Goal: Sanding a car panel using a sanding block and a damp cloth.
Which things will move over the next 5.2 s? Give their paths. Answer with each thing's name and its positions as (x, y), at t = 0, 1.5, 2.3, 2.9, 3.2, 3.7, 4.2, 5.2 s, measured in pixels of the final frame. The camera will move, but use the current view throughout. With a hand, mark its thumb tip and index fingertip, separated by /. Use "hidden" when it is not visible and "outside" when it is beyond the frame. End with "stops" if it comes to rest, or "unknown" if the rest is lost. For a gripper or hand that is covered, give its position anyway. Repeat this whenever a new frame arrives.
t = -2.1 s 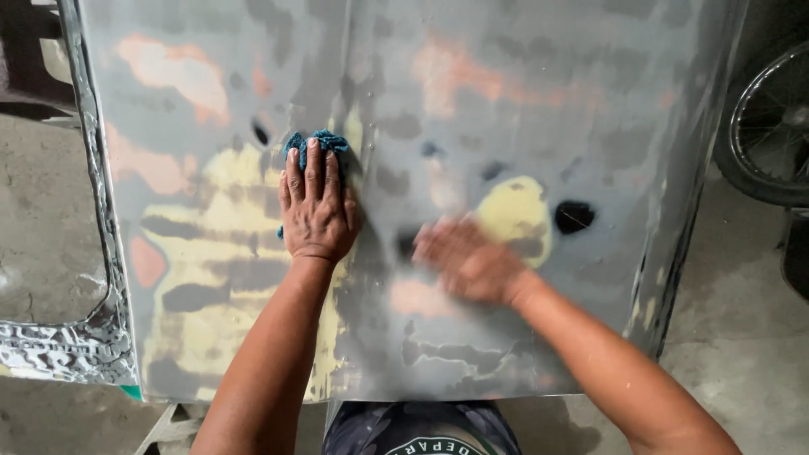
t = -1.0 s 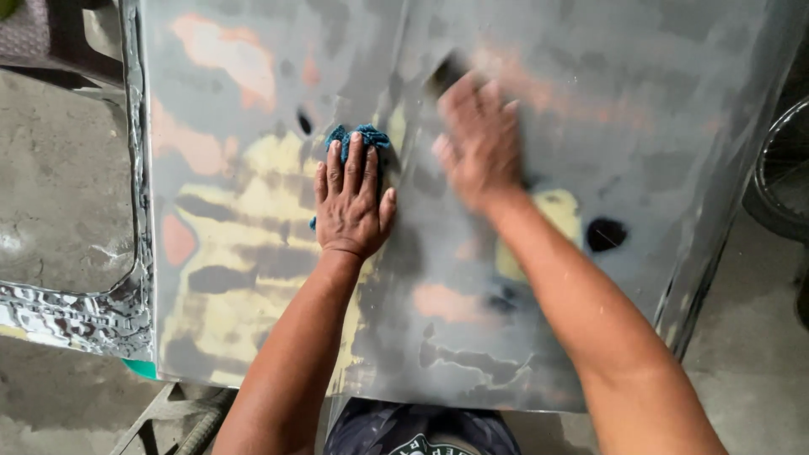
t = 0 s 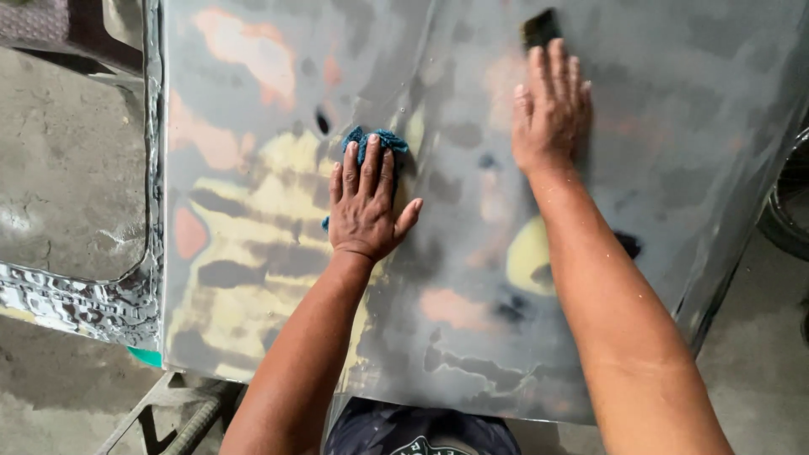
blue damp cloth: (374, 149) (374, 145) (371, 137) (370, 138) (381, 134) (492, 247) (473, 80) (395, 329)
dark sanding block: (544, 38) (477, 212) (520, 81) (413, 190) (577, 191) (587, 202) (590, 209) (504, 271)
left hand: (418, 200)/(386, 150) (418, 196)/(387, 144) (417, 191)/(384, 137) (418, 193)/(384, 138) (423, 187)/(399, 133) (495, 310)/(518, 270) (496, 146)/(493, 94) (428, 369)/(415, 329)
right hand: (496, 102)/(505, 59) (495, 229)/(492, 200) (473, 149)/(508, 92) (418, 258)/(415, 202) (523, 234)/(570, 195) (550, 233)/(580, 203) (540, 236)/(584, 209) (481, 311)/(501, 277)

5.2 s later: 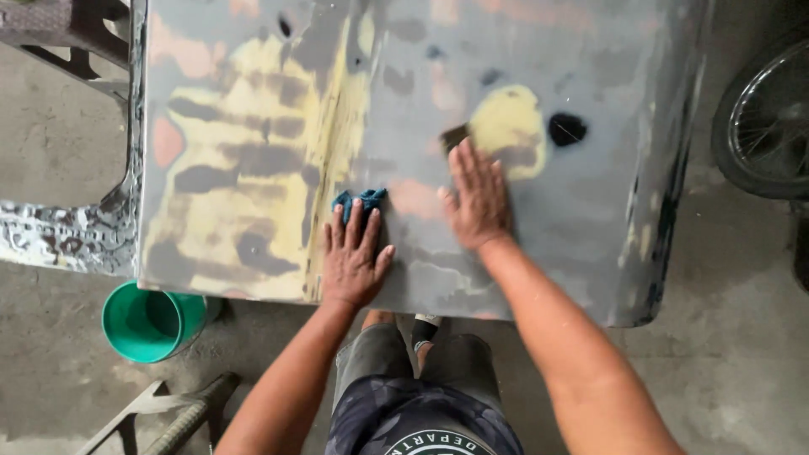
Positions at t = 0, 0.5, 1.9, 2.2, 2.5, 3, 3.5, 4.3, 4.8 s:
blue damp cloth: (359, 207) (463, 275) (522, 208) (466, 152) (377, 106) (404, 86) (402, 77) stops
dark sanding block: (459, 144) (552, 244) (585, 258) (599, 228) (449, 198) (459, 169) (484, 176) (502, 84) (466, 95)
left hand: (395, 248)/(379, 210) (462, 311)/(472, 279) (525, 257)/(525, 233) (463, 195)/(469, 162) (409, 140)/(390, 107) (436, 123)/(419, 92) (442, 107)/(417, 77) stops
right hand: (444, 192)/(456, 149) (533, 271)/(548, 240) (551, 282)/(583, 259) (550, 242)/(592, 225) (455, 235)/(479, 192) (463, 226)/(456, 185) (511, 196)/(499, 178) (520, 130)/(511, 92) (496, 120)/(477, 92)

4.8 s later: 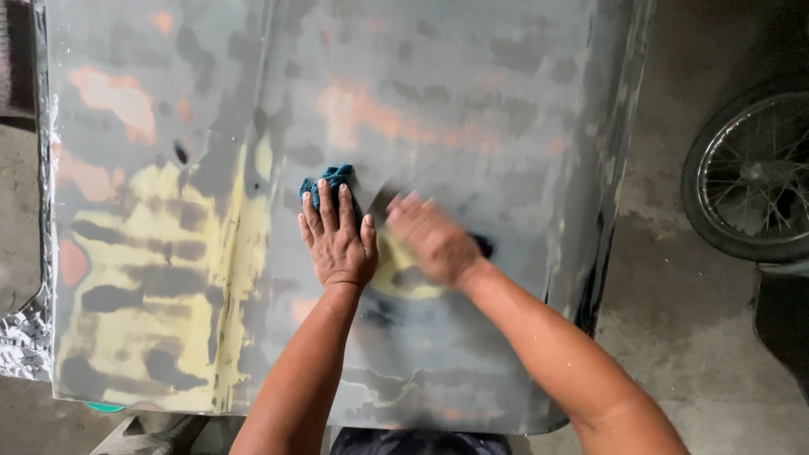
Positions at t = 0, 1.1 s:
dark sanding block: (391, 206) (527, 166)
right hand: (423, 230)/(401, 205) (521, 205)/(520, 176)

